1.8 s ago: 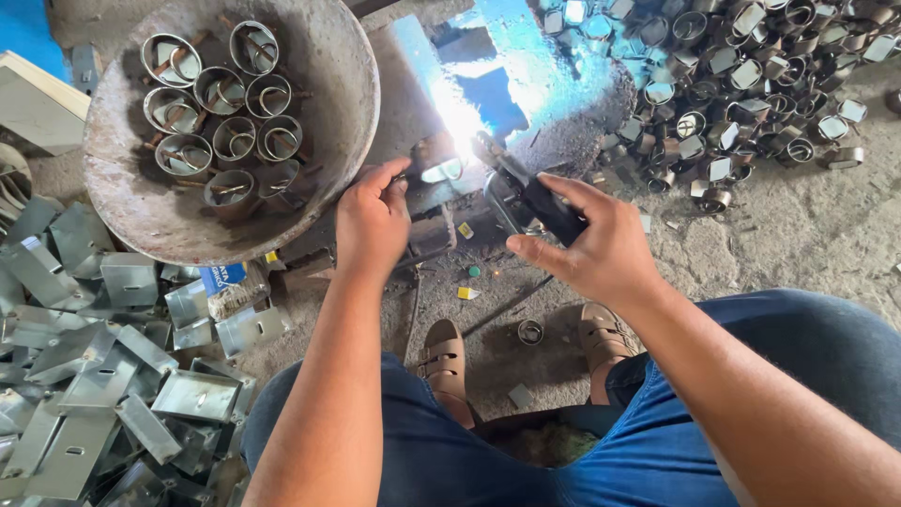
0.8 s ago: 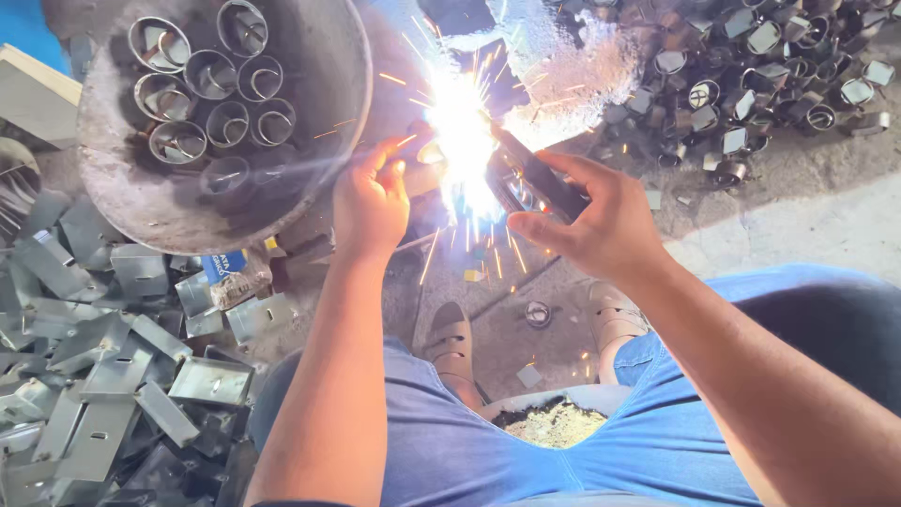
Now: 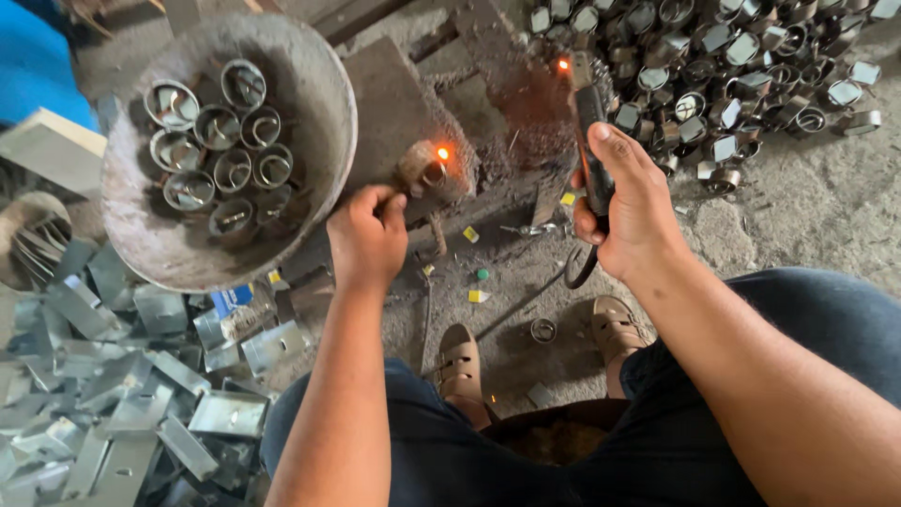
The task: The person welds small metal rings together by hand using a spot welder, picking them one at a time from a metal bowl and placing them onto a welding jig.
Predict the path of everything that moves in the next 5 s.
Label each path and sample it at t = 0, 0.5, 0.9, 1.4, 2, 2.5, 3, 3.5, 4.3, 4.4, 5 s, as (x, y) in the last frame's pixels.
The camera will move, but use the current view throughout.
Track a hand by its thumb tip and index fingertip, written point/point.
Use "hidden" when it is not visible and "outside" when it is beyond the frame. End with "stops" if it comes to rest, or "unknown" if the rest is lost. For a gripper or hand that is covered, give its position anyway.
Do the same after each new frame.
black welding electrode holder: (594, 141) (777, 112) (822, 110) (738, 126) (664, 126) (667, 120) (646, 122) (651, 117) (623, 113) (628, 113) (603, 187)
long thin welding rod: hidden hidden hidden hidden hidden hidden hidden hidden (290, 309) (299, 336) (249, 337)
metal ring with pin: (425, 166) (498, 195) (619, 134) (852, 16) hidden hidden hidden hidden hidden hidden hidden
left hand: (401, 196)/(394, 194) (486, 170)/(486, 159) (435, 234)/(420, 200) (220, 356)/(216, 346) (255, 287)/(251, 291) (266, 275)/(268, 279) (265, 272)/(266, 275) (284, 279)/(284, 284) (277, 283)/(272, 284) (289, 331)/(286, 311) (244, 382)/(246, 363)
right hand: (600, 132)/(586, 133) (838, 53)/(783, 93) (860, 71)/(811, 103) (694, 173)/(718, 114) (635, 165)/(672, 116) (644, 165)/(679, 115) (625, 169)/(666, 108) (628, 167)/(657, 132) (594, 153)/(612, 128) (611, 151)/(620, 123) (587, 217)/(586, 174)

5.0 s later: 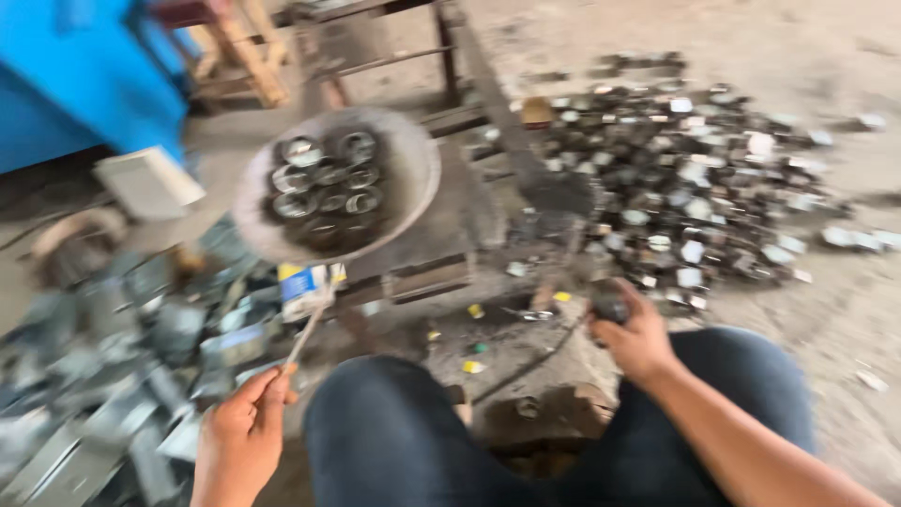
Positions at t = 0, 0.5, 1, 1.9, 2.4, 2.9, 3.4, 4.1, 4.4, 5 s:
black welding electrode holder: (608, 303) (603, 305) (602, 303) (568, 352) (607, 349) (653, 318) (658, 320) (654, 323) (654, 319) (670, 315)
long thin welding rod: (300, 345) (467, 320) (460, 331) (479, 265) (539, 232) (605, 200) (613, 205) (608, 206) (615, 206) (639, 202)
metal ring with pin: (324, 234) (324, 234) (324, 234) (324, 234) (324, 234) (324, 234) (334, 238) (317, 216) (354, 181) (490, 221)
left hand: (282, 382)/(286, 369) (482, 315)/(481, 310) (482, 322)/(479, 325) (413, 265)/(403, 278) (402, 240)/(392, 225) (309, 233)/(293, 234) (313, 242)/(307, 244) (303, 224)/(294, 218) (325, 202)/(321, 188) (472, 237)/(467, 227)
right hand: (593, 323)/(596, 290) (601, 332)/(601, 296) (602, 329)/(599, 311) (567, 350)/(554, 327) (610, 321)/(597, 323) (667, 289)/(657, 300) (670, 293)/(661, 301) (659, 294)/(654, 304) (651, 293)/(653, 298) (671, 290)/(675, 293)

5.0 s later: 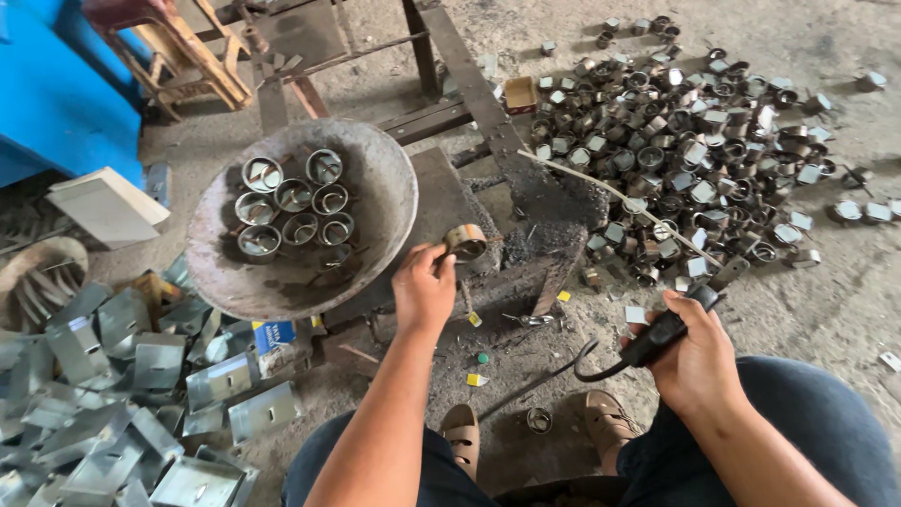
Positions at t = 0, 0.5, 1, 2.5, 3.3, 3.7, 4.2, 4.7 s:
black welding electrode holder: (673, 323) (756, 281) (718, 280) (738, 295) (706, 307) (708, 310) (708, 307) (728, 289)
long thin welding rod: (626, 200) (710, 226) (653, 250) (608, 220) (583, 235) (587, 238) (585, 237) (600, 223)
left hand: (451, 257)/(443, 247) (437, 258)/(437, 248) (435, 257)/(435, 243) (421, 263)/(428, 248) stops
right hand: (671, 297)/(676, 296) (708, 275)/(761, 266) (680, 283)/(709, 274) (685, 338)/(746, 257) (660, 351)/(735, 266) (660, 350)/(720, 280) (659, 352)/(716, 281) (697, 319)/(716, 298)

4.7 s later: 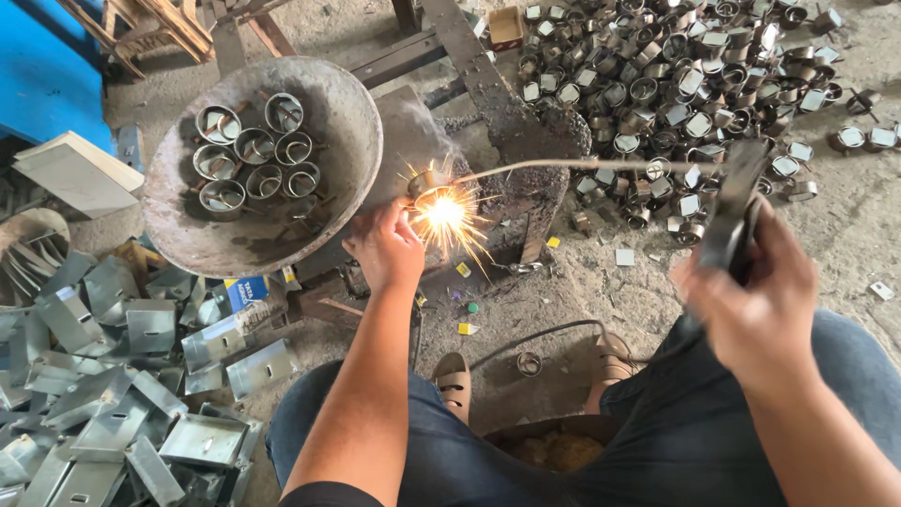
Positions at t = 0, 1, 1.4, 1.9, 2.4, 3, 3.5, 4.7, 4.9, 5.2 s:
black welding electrode holder: (729, 225) (680, 288) (713, 258) (671, 285) (675, 283) (711, 263) (680, 271) (729, 271) (736, 269) (746, 263)
long thin welding rod: (588, 163) (576, 208) (597, 173) (553, 201) (566, 207) (611, 180) (571, 196) (657, 129) (681, 132) (701, 131)
left hand: (401, 222)/(406, 202) (400, 218)/(410, 201) (401, 220)/(406, 199) (400, 219)/(403, 201) (398, 222)/(408, 201) (400, 216)/(403, 199) (399, 218)/(405, 199) (404, 216)/(398, 209) (400, 215)/(396, 211) (399, 217)/(399, 219)
right hand: (694, 261)/(716, 237) (632, 326)/(704, 236) (654, 292)/(692, 245) (626, 325)/(697, 237) (626, 330)/(694, 233) (660, 297)/(705, 233) (626, 317)/(691, 225) (754, 232)/(745, 232) (766, 229)/(754, 237) (775, 221)/(763, 236)

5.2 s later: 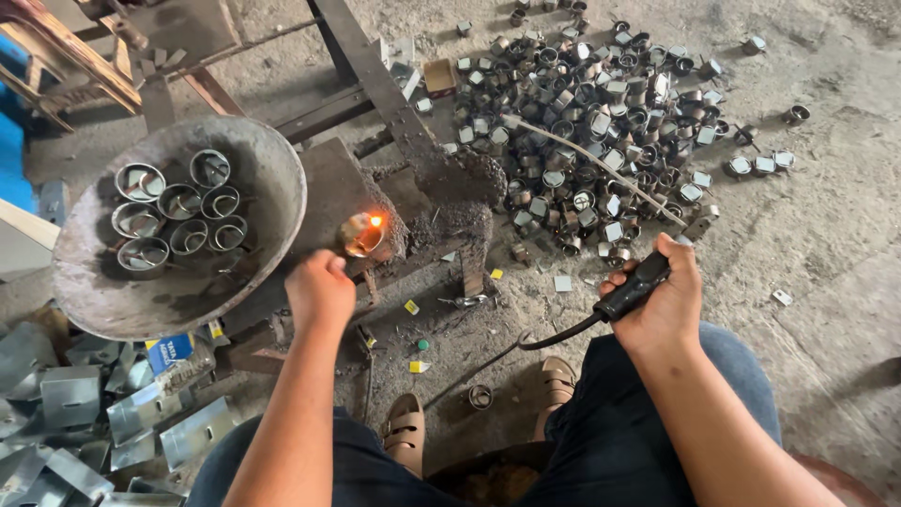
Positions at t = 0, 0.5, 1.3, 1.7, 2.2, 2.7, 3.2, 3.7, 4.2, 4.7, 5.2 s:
black welding electrode holder: (648, 276) (655, 274) (675, 279) hidden hidden hidden (733, 339) (717, 330) (717, 330) (717, 330) (727, 321)
long thin welding rod: (598, 165) (636, 149) (566, 171) hidden hidden hidden (582, 265) (566, 263) (566, 263) (566, 263) (549, 287)
metal ring with pin: (363, 234) (440, 341) hidden hidden hidden hidden hidden hidden hidden hidden hidden
metal ring with pin: (139, 183) (139, 183) (139, 183) (139, 183) (163, 197) (84, 163) (352, 222) (330, 217) (332, 219) (335, 219) (344, 215)
left hand: (338, 261)/(338, 263) (444, 288)/(438, 291) (334, 312)/(327, 294) (153, 225)/(152, 229) (152, 207)/(134, 206) (71, 188)/(60, 178) (351, 233)/(339, 224) (329, 235)/(322, 219) (314, 244)/(307, 229) (323, 237)/(317, 224) (326, 238)/(325, 218)

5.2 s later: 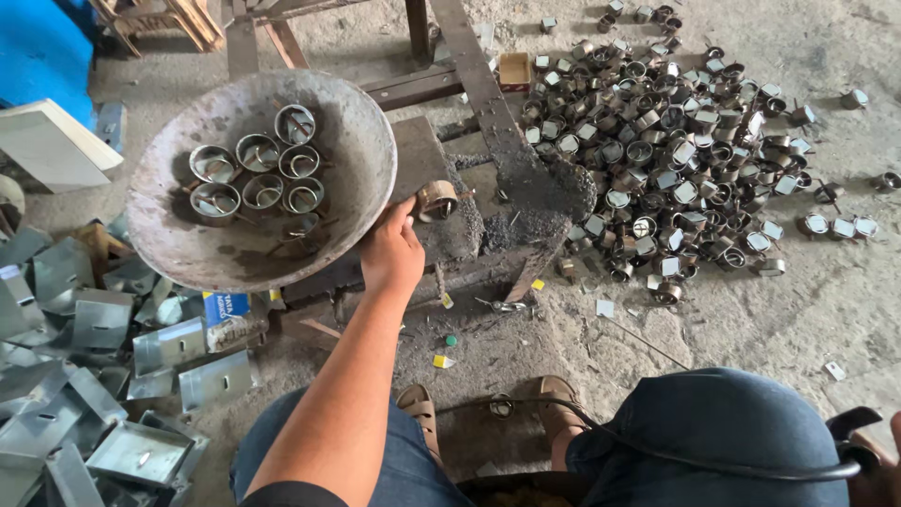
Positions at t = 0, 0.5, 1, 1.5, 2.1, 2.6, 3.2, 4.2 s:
black welding electrode holder: (859, 448) (876, 384) (787, 225) (706, 274) (696, 282) (684, 283) (684, 292) (676, 284)
long thin welding rod: (650, 345) (649, 252) (647, 135) (589, 202) (584, 210) (573, 217) (587, 223) (577, 216)
right hand: (879, 382)/(886, 370) (838, 340)/(868, 317) (702, 249)/(758, 213) (645, 309)/(691, 253) (639, 318)/(675, 259) (627, 323)/(666, 271) (630, 324)/(671, 271) (622, 321)/(664, 268)

